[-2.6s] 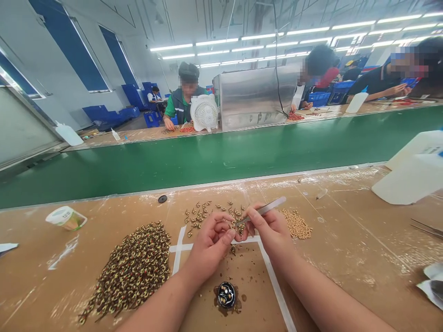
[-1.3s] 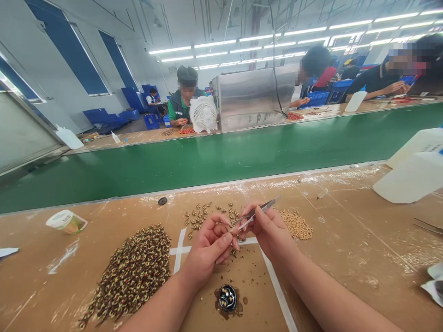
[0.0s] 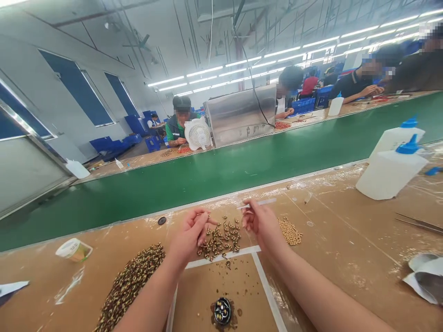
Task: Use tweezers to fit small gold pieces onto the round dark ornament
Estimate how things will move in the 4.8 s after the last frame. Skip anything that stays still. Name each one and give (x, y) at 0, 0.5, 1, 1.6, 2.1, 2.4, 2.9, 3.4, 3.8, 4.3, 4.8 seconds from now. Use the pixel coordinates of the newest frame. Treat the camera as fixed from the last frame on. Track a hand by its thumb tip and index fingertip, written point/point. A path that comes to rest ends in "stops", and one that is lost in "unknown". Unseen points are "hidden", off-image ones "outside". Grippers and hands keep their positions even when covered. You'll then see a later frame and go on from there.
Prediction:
metal tweezers: (258, 204) (264, 196) (262, 202) (242, 224) (241, 222) (241, 224) (244, 227) (234, 240) (223, 271) (222, 280) (223, 287)
small brown and gold ornament: hidden hidden hidden hidden hidden hidden hidden hidden (188, 230) (223, 232) (219, 229)
left hand: (207, 212)/(208, 215) (212, 209)/(212, 210) (207, 227)/(212, 233) (220, 232)/(230, 247) (220, 232)/(222, 249) (221, 233)/(221, 250) (213, 230)/(222, 245) (158, 248)/(154, 250) (188, 233)/(187, 235) (221, 235)/(222, 231) (217, 231)/(223, 227)
right hand: (248, 197)/(244, 204) (259, 198)/(262, 207) (257, 203)/(263, 213) (234, 222)/(236, 232) (233, 222)/(234, 232) (232, 226)/(233, 236) (234, 227)/(236, 238) (224, 241)/(227, 255) (213, 277)/(227, 289) (210, 294)/(225, 307) (211, 303)/(225, 317)

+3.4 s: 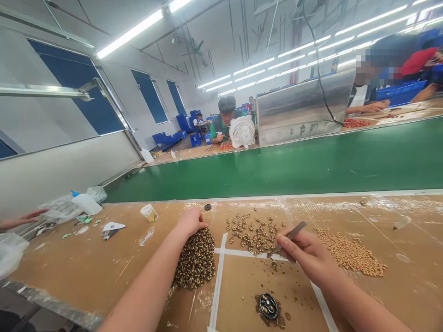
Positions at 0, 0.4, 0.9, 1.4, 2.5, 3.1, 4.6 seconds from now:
metal tweezers: (288, 238) (275, 264) (272, 272) (272, 278) (299, 219) (299, 220) (402, 256)
small brown and gold ornament: hidden (233, 217) (271, 228) (267, 224) (277, 236) (279, 238) (279, 240)
left hand: (205, 226)/(202, 227) (233, 220)/(232, 222) (269, 230)/(270, 227) (265, 225)/(271, 223) (278, 239)/(274, 229) (279, 241)/(273, 230) (278, 239)/(279, 238)
right hand: (279, 235)/(277, 250) (265, 265)/(277, 282) (260, 279)/(274, 297) (260, 287)/(273, 306) (293, 213)/(296, 227) (291, 214)/(296, 229) (387, 241)/(371, 254)

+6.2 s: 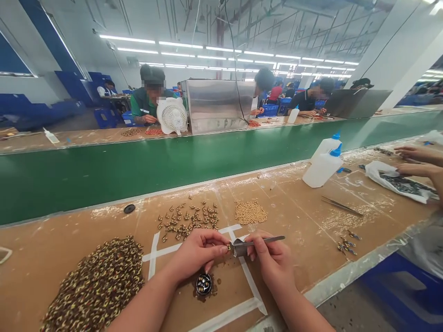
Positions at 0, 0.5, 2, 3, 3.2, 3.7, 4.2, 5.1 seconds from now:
metal tweezers: (260, 242) (259, 241) (219, 217) (220, 225) (221, 229) (221, 230) (220, 231) (222, 227)
white and dark gray sandpaper sheet: (239, 247) (239, 249) hidden (215, 220) stops
small brown and gold ornament: (230, 246) (229, 246) (209, 218) (211, 222) stops
left hand: (231, 250)/(228, 248) (230, 250)/(227, 244) (208, 221)/(212, 218) (210, 225)/(213, 223) (211, 225)/(213, 222) (212, 224)/(210, 225) stops
right hand: (254, 235)/(245, 245) (254, 236)/(246, 246) (216, 216)/(211, 219) (218, 223)/(211, 226) (221, 224)/(209, 225) (219, 223)/(210, 224) (220, 223)/(210, 225) (220, 221)/(214, 224)

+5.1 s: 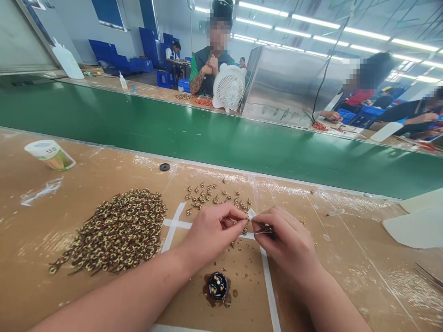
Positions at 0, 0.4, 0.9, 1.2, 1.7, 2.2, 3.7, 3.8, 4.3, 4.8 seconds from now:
metal tweezers: (262, 231) (261, 232) (261, 233) (261, 232) (277, 226) (291, 248) hidden (346, 208) (302, 195) (292, 190)
white and dark gray sandpaper sheet: (253, 216) (253, 216) (253, 216) (253, 215) (255, 211) (249, 234) hidden (403, 274) stops
small brown and gold ornament: (248, 219) (249, 220) (249, 220) (250, 220) (253, 227) (253, 241) (218, 190) (219, 190) hidden hidden
left hand: (245, 223)/(245, 223) (245, 224)/(247, 226) (245, 225)/(247, 225) (247, 226)/(247, 226) (240, 232)/(251, 228) (236, 245)/(240, 264) (217, 191)/(220, 189) (216, 190)/(220, 188) (230, 187)/(233, 187) (235, 182)/(232, 183)
right hand: (261, 223)/(255, 225) (260, 224)/(253, 226) (260, 224)/(253, 227) (259, 224)/(254, 228) (266, 219)/(258, 215) (274, 239)/(269, 241) unknown

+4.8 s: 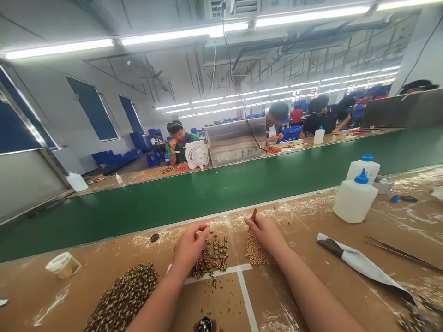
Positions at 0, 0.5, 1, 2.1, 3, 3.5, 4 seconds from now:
metal tweezers: (253, 218) (250, 223) (237, 250) (242, 249) (240, 247) (242, 235) (240, 235)
left hand: (207, 230)/(209, 230) (209, 246)/(214, 256) (215, 248)/(220, 267) (215, 254)/(217, 264) (217, 256)/(223, 257) (150, 255)/(150, 258) (140, 268)/(135, 269)
right hand: (246, 219)/(251, 230) (243, 223)/(249, 234) (223, 254)/(218, 258) (228, 250)/(222, 256) (227, 246)/(225, 262) (232, 232)/(231, 247) (232, 230)/(231, 244)

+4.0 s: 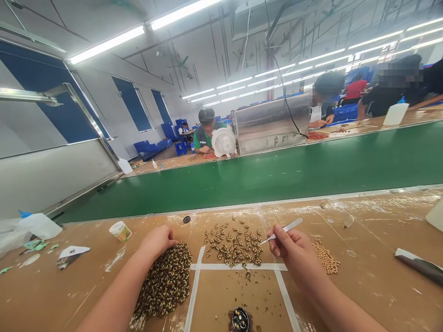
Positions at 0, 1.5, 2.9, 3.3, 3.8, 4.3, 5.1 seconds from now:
metal tweezers: (282, 231) (252, 285) (263, 256) (272, 237) stops
small brown and gold ornament: hidden (240, 237) (241, 238) (255, 254) (258, 261) stops
left hand: (176, 243)/(172, 242) (238, 236)/(236, 237) (239, 234)/(236, 237) (253, 251)/(252, 254) (259, 262)/(257, 259) (260, 263)/(256, 259) (259, 259)/(252, 261)
right hand: (273, 224)/(268, 238) (238, 291)/(246, 313) (253, 253)/(257, 274) (266, 228)/(272, 241) (265, 228)/(269, 246) (262, 230)/(266, 247) (262, 231)/(266, 248)

